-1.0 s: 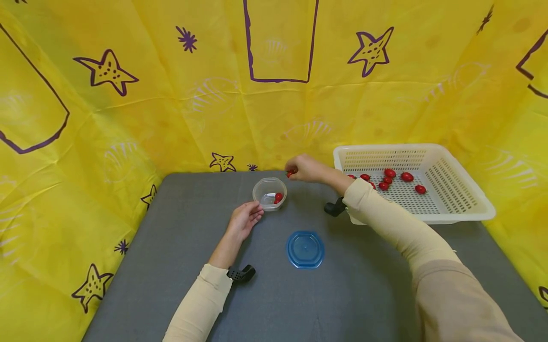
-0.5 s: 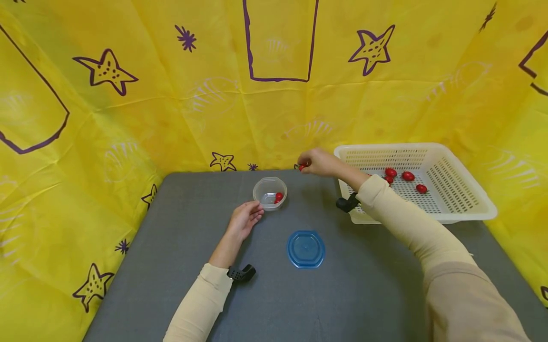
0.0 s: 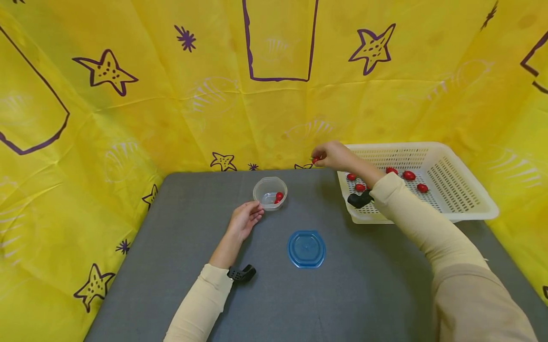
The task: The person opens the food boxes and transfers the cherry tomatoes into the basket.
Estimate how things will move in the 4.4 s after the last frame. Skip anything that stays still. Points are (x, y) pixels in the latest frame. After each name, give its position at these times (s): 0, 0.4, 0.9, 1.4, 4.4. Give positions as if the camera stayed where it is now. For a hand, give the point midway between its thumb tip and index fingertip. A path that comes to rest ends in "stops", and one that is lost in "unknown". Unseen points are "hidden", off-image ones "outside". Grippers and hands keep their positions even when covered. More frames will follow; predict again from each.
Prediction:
red cherry tomato: (316, 159) (328, 155) (346, 155) (362, 157) (419, 193)
right hand: (311, 162) (323, 157) (342, 155) (359, 158) (404, 171)

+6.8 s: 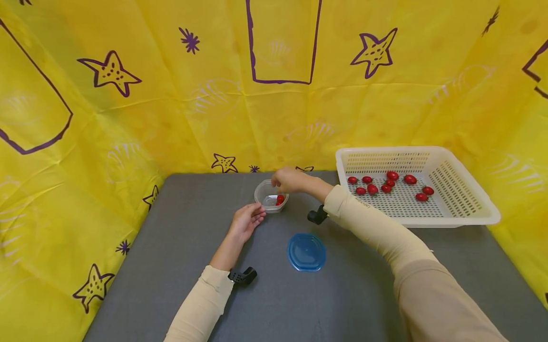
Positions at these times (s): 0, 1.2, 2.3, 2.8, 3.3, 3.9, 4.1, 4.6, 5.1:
red cherry tomato: (281, 198) hidden hidden (275, 192) (285, 177) (309, 167) (316, 164) (336, 155) (353, 154)
right hand: (272, 191) (267, 201) (266, 197) (270, 193) (281, 182) (304, 171) (310, 168) (331, 158) (348, 158)

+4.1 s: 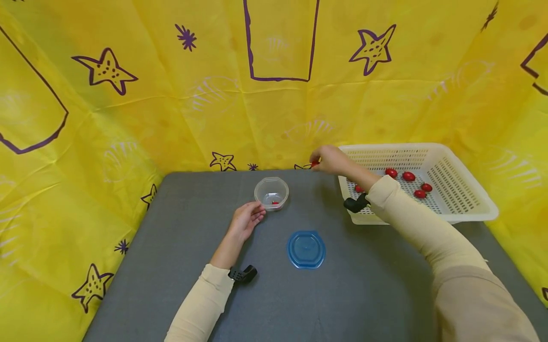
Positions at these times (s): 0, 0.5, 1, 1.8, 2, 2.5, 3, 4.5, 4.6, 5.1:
red cherry tomato: (315, 162) (335, 153) (352, 151) (367, 160) (369, 164) (372, 168) hidden (379, 177) stops
right hand: (309, 166) (330, 155) (347, 155) (364, 167) (368, 170) (373, 173) (376, 176) (335, 156) (330, 157) (303, 166)

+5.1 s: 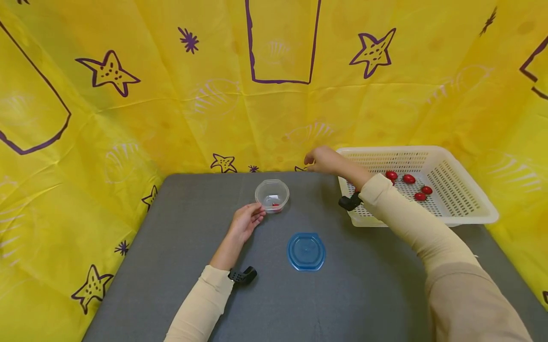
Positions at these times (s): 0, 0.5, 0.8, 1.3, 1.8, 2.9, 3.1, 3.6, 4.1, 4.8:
red cherry tomato: (276, 205) (276, 205) (276, 205) (276, 205) hidden hidden (274, 200) (278, 190) (293, 177) (326, 160)
right hand: (303, 168) (285, 179) (277, 186) (270, 200) (269, 204) (269, 204) (269, 201) (273, 194) (289, 184) (322, 166)

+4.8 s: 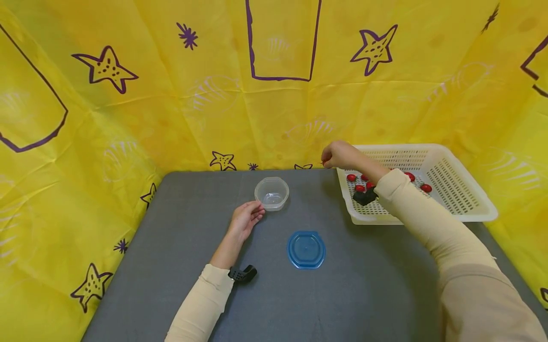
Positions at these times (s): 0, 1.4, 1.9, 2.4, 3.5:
red cherry tomato: (326, 159) (388, 173) (403, 186) stops
right hand: (322, 165) (387, 174) (401, 185) (403, 189) unknown

